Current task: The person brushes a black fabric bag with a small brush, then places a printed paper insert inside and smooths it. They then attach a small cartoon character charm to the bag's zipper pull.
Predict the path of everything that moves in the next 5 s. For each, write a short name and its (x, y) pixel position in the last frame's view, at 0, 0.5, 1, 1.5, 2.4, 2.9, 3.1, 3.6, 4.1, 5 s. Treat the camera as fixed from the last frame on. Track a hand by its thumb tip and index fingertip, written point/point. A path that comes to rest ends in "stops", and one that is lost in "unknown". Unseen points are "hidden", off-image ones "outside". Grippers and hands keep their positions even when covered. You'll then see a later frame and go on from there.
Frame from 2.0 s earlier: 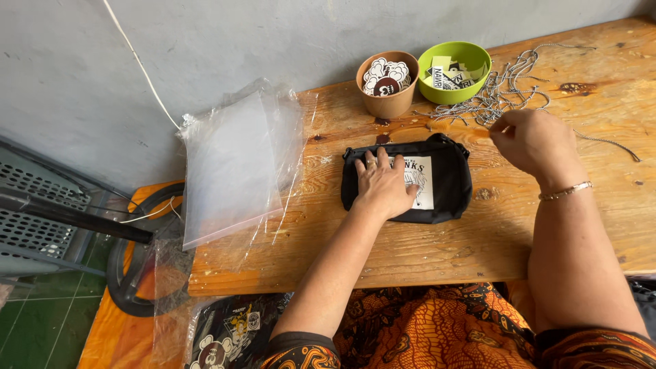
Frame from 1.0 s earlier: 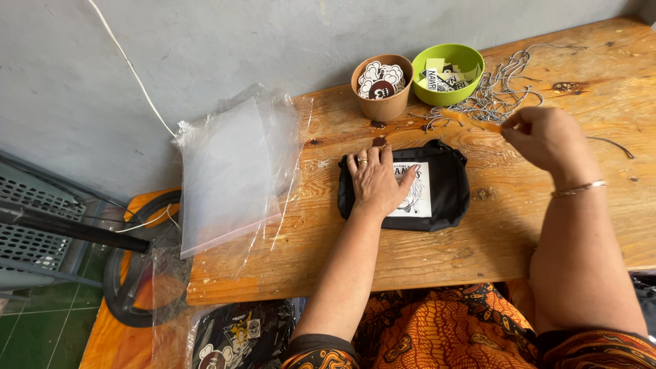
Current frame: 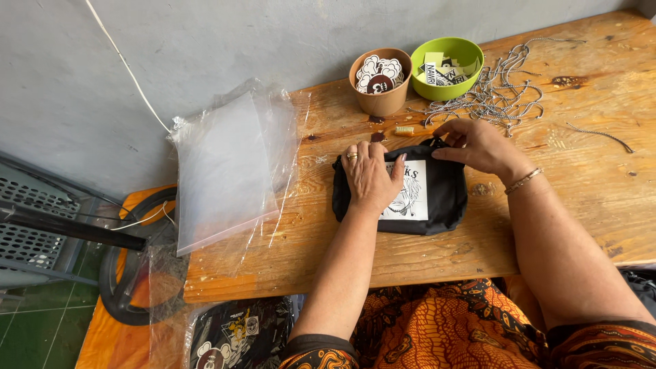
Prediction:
left hand: (402, 159)/(384, 156) (412, 161)/(391, 157) (413, 161)/(390, 156) (410, 161)/(392, 158) (385, 154)/(374, 160) (386, 156)/(371, 156) (383, 156)/(372, 154) (379, 159)/(374, 156) (381, 161)/(375, 155) (416, 187)/(403, 151)
right hand: (436, 157)/(438, 138) (430, 140)/(432, 150) (429, 154)/(428, 157) (424, 157)/(433, 171) (412, 146)/(432, 161) (408, 156)/(415, 147) (411, 162)/(416, 154) (374, 179)/(394, 148) (427, 198)/(462, 156) (397, 215)/(415, 175)

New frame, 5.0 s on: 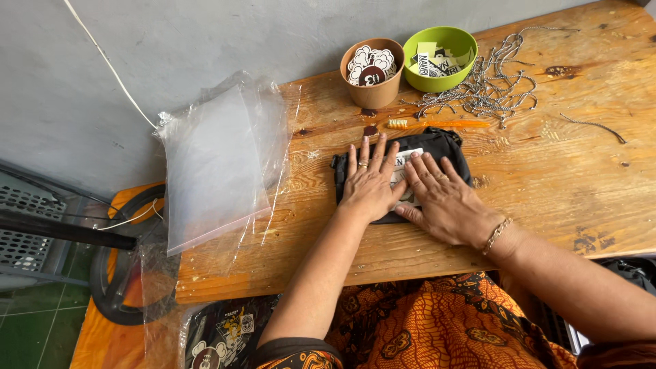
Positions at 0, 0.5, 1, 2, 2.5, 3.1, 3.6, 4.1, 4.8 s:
black fabric pouch with white printed patch: (402, 176) (392, 178) (390, 178) (388, 183) (387, 189) (386, 189) (386, 192) (385, 190) (385, 183)
left hand: (409, 180)/(396, 144) (397, 179)/(384, 146) (398, 181)/(383, 146) (394, 175)/(385, 151) (412, 150)/(404, 128) (416, 154)/(406, 135) (409, 151)/(400, 134) (420, 160)/(405, 147) (423, 172)/(402, 138)
right hand: (391, 210)/(408, 168) (367, 208)/(381, 166) (395, 209)/(413, 164) (418, 152)/(424, 134) (414, 153)/(410, 122) (416, 156)/(407, 133) (419, 153)/(410, 143) (418, 95)/(419, 95) (375, 80)/(383, 45)

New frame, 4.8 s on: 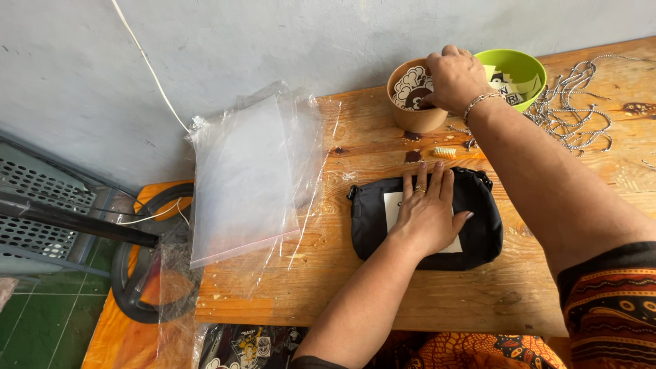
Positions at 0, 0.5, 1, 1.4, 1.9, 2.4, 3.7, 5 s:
black fabric pouch with white printed patch: (425, 218) (427, 222) (452, 258) stops
orange toothbrush: (478, 156) (478, 156) (478, 156) (478, 156) (478, 156) (478, 156) (507, 169) (580, 202)
cartoon skull-and-crossbones tag: (418, 96) (422, 90) (469, 94) (470, 182) (461, 202) (450, 206) stops
left hand: (469, 211)/(448, 170) (469, 214)/(447, 172) (442, 167)/(439, 154) (456, 175)/(452, 167) (461, 186)/(463, 181) (451, 184)/(450, 177) (452, 186)/(455, 180) (450, 188)/(447, 185)
right hand: (422, 104)/(433, 67) (430, 82)/(442, 73) (490, 112)/(488, 104) (468, 203)/(470, 196) (474, 189)/(470, 191) (470, 211)/(475, 221) (507, 169)/(496, 160) (534, 120)/(526, 119)

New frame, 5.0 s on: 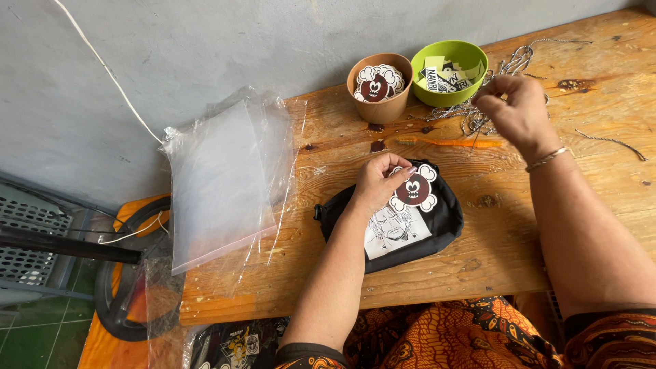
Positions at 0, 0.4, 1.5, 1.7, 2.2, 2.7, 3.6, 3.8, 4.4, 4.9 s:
cartoon skull-and-crossbones tag: (413, 189) (411, 181) (403, 171) (406, 169) (411, 177) (409, 180) (406, 183) (411, 185) (422, 194) (416, 198)
black-and-white braided string: (476, 120) (469, 138) (404, 151) (403, 153) (406, 153) (403, 156) (397, 160) (401, 160) (400, 171) (413, 166)
left hand: (413, 170)/(410, 168) (405, 167)/(406, 159) (404, 162)/(402, 145) (400, 162)/(395, 133) (405, 159)/(408, 154) (405, 162)/(408, 159) (368, 142)/(381, 142) (398, 157)/(392, 144) (403, 173)/(400, 150) (409, 184)/(406, 156)
right hand: (478, 100)/(471, 100) (468, 113)/(464, 102) (409, 155)/(411, 152) (409, 155)/(408, 149) (408, 162)/(407, 158) (406, 165)/(406, 160) (405, 168)/(406, 162) (407, 166)/(408, 162) (411, 176)/(404, 172) (412, 153)/(408, 150)

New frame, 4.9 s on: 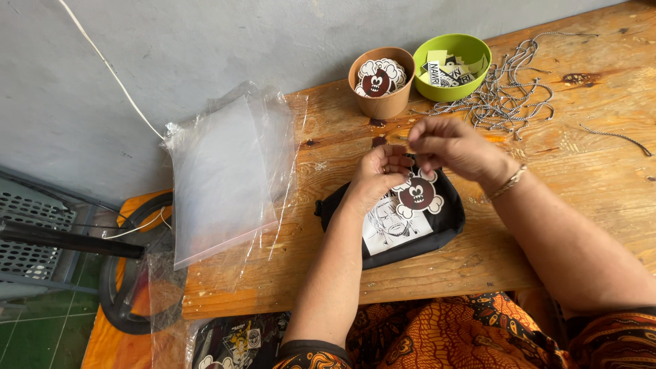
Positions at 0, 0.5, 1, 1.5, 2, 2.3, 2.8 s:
cartoon skull-and-crossbones tag: (417, 193) (416, 183) (421, 183) (428, 195) (420, 186) (422, 184) (436, 196)
black-and-white braided string: (414, 160) (408, 158) (403, 155) (410, 171) (413, 161) (423, 161) (425, 178)
left hand: (410, 179)/(407, 150) (409, 170)/(397, 144) (404, 165)/(401, 146) (415, 182)/(407, 151) (413, 172)/(407, 158) (406, 160)/(419, 154) (420, 182)/(420, 182)
right hand: (413, 147)/(409, 144) (406, 165)/(410, 157) (404, 152)/(402, 149) (413, 175)/(407, 168) (422, 167)/(417, 161) (424, 164)/(422, 157) (435, 177)/(428, 176)

